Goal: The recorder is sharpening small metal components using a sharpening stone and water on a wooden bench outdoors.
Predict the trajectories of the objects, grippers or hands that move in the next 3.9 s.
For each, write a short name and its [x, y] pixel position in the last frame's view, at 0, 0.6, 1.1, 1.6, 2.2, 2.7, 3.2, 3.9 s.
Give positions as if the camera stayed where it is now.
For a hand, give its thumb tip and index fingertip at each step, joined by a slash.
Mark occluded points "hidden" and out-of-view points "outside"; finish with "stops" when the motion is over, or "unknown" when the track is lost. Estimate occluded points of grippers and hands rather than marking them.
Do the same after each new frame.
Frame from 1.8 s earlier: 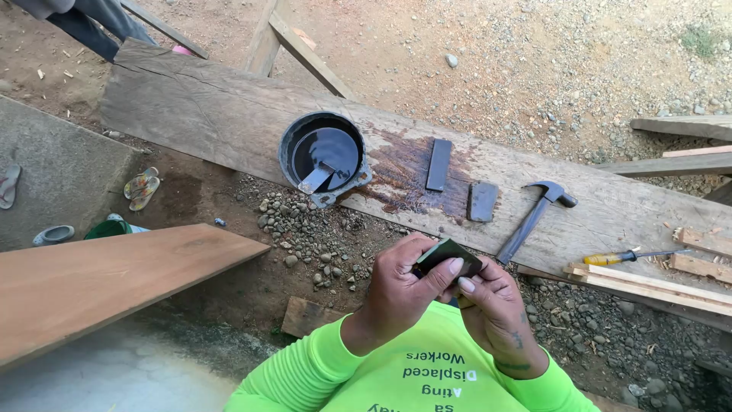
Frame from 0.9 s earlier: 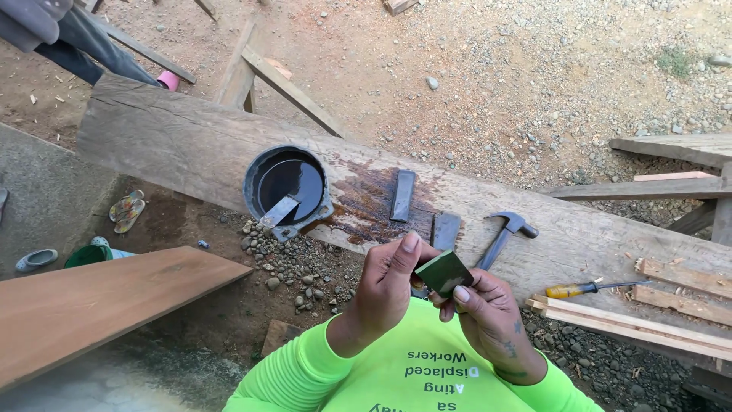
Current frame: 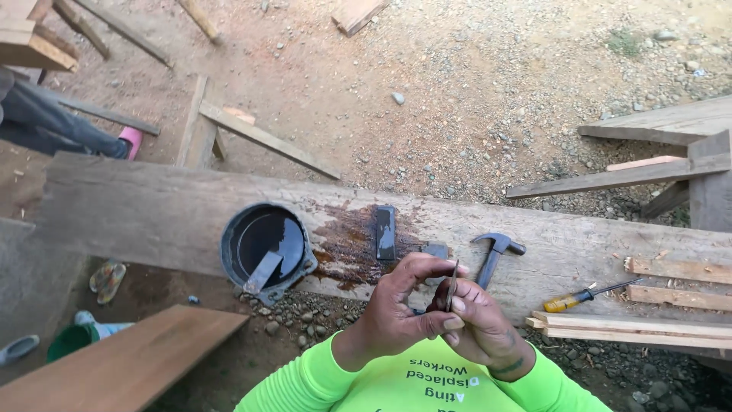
flat dark metal plane blade: [450, 290] [440, 289] [445, 317] [445, 315] [450, 320] [456, 330] [453, 336] [454, 339]
left hand: [458, 330]/[454, 269] [441, 331]/[436, 267] [448, 347]/[442, 286] [450, 344]/[443, 284] [452, 348]/[448, 287] [458, 353]/[453, 295] [451, 372]/[455, 306] [453, 375]/[458, 310]
right hand: [459, 300]/[444, 305] [471, 303]/[441, 288] [491, 290]/[422, 263] [473, 291]/[408, 277] [493, 295]/[417, 282] [493, 305]/[473, 310] [484, 320]/[477, 318] [486, 321]/[476, 320]

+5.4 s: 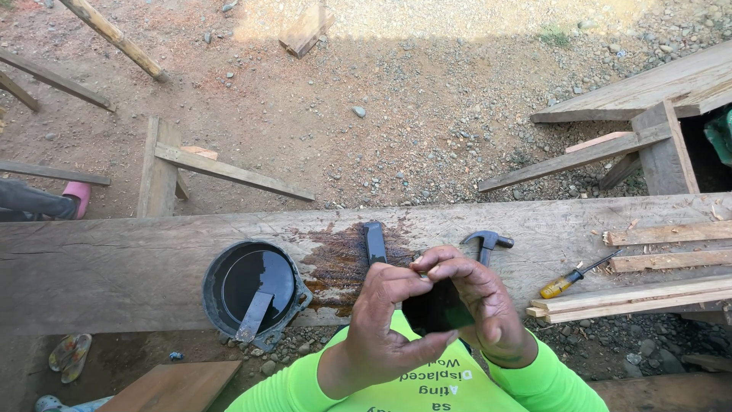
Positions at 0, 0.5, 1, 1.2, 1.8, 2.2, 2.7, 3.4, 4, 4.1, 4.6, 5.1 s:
flat dark metal plane blade: [436, 308] [429, 293] [428, 281] [424, 263] [367, 266] [371, 266] [372, 268] [375, 272] [376, 275] [376, 274] [372, 247] [371, 244]
left hand: [454, 340]/[428, 289] [447, 313]/[414, 278] [440, 298]/[418, 268] [408, 268]/[414, 258] [358, 261]/[364, 261] [369, 266]/[368, 264] [370, 266]/[362, 265] [373, 295]/[371, 267] [378, 298]/[372, 272] [377, 296]/[372, 271] [374, 265]/[370, 246] [372, 262]/[367, 247]
right hand: [496, 334]/[434, 279] [462, 295]/[420, 274] [453, 272]/[428, 269] [438, 261]/[414, 247] [402, 287]/[404, 276] [377, 287]/[374, 256] [377, 287]/[374, 260] [383, 291]/[377, 266] [383, 294]/[379, 268] [383, 293]/[379, 268] [382, 264]/[375, 241] [378, 260]/[373, 238]

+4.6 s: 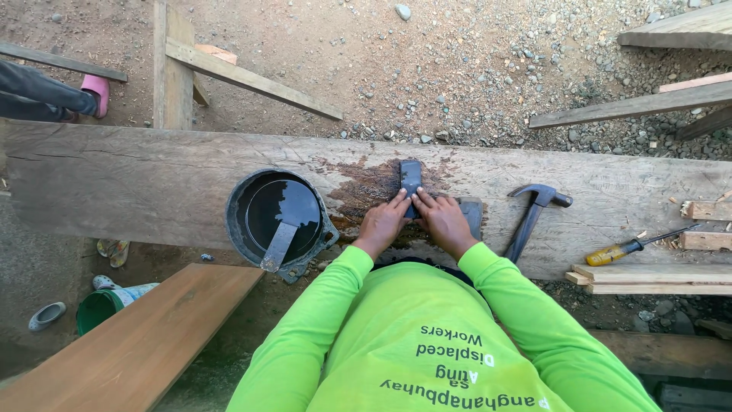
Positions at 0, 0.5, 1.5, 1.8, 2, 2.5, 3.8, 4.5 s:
left hand: [410, 219]/[408, 198] [408, 215]/[404, 197] [405, 226]/[404, 207] stops
right hand: [419, 221]/[414, 194] [415, 215]/[412, 190] [415, 226]/[411, 202] [416, 233]/[413, 207] [416, 232]/[412, 208] [417, 231]/[413, 207] [416, 235]/[412, 210] [412, 229]/[411, 204]

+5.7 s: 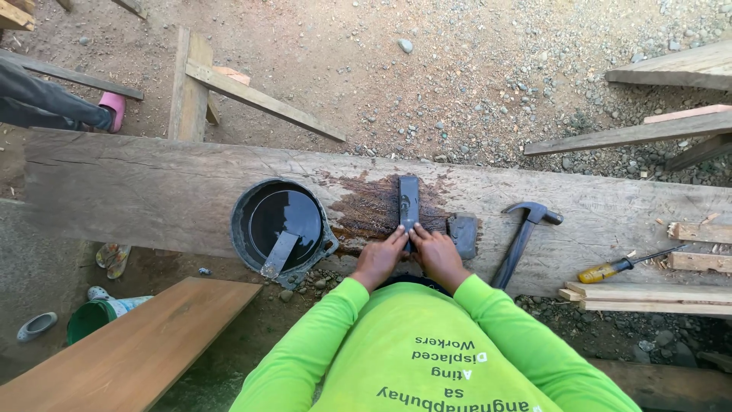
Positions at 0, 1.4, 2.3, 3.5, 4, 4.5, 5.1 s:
flat dark metal plane blade: [408, 237] [408, 240] [409, 241] [411, 207] [411, 201] [411, 207] [411, 237]
left hand: [406, 250]/[405, 234] [404, 253]/[404, 236] [400, 252]/[404, 237] [406, 221]/[408, 207] [408, 215]/[407, 202] [408, 219]/[407, 206] [406, 250]/[407, 235]
right hand: [413, 255]/[412, 231] [413, 259]/[411, 235] [415, 261]/[412, 236] [417, 223]/[414, 201] [416, 218]/[413, 195] [414, 224]/[414, 201] [415, 257]/[414, 232]

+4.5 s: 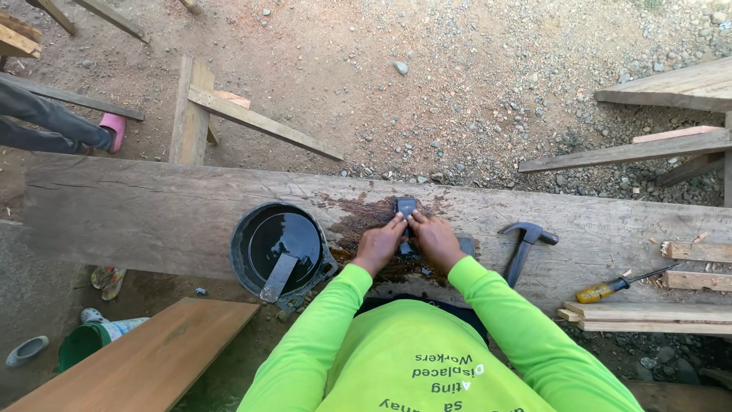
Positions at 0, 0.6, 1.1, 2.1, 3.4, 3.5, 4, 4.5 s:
flat dark metal plane blade: [407, 222] [408, 253] [409, 257] [408, 255] [405, 255] [407, 241] [406, 239] [406, 235]
left hand: [404, 234]/[403, 222] [403, 266]/[403, 251] [398, 266]/[403, 253] [404, 269]/[404, 253] [397, 267]/[401, 252] [390, 257]/[401, 244] [397, 254]/[404, 241] [401, 249]/[403, 236]
right hand: [410, 240]/[409, 216] [412, 272]/[410, 247] [414, 277]/[411, 252] [415, 272]/[410, 249] [413, 274]/[408, 250] [412, 260]/[408, 237] [413, 258]/[409, 236] [412, 255]/[407, 230]

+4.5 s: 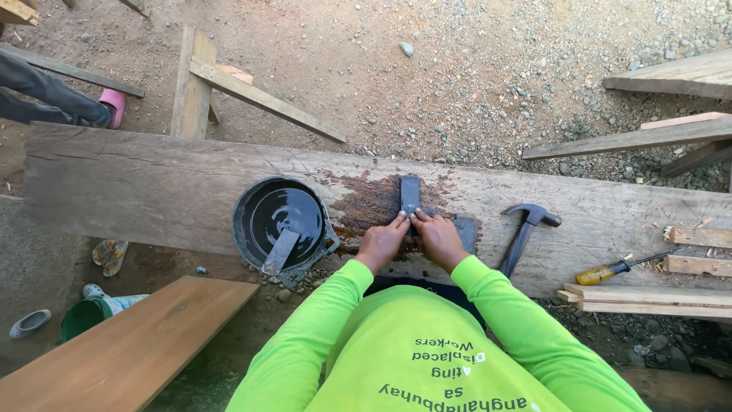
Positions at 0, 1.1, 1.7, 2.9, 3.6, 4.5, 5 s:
flat dark metal plane blade: [411, 220] [411, 235] [409, 216] [409, 225] stops
left hand: [405, 234]/[407, 220] [398, 250]/[405, 238] [396, 229]/[405, 218] [392, 237]/[403, 229] [395, 235]/[404, 227] [394, 230]/[403, 223] [398, 237]/[404, 230]
right hand: [416, 240]/[412, 215] [416, 256]/[413, 232] [415, 235]/[411, 214] [411, 242]/[411, 221] [411, 241]/[410, 222] [419, 237]/[411, 220] [416, 244]/[411, 225]

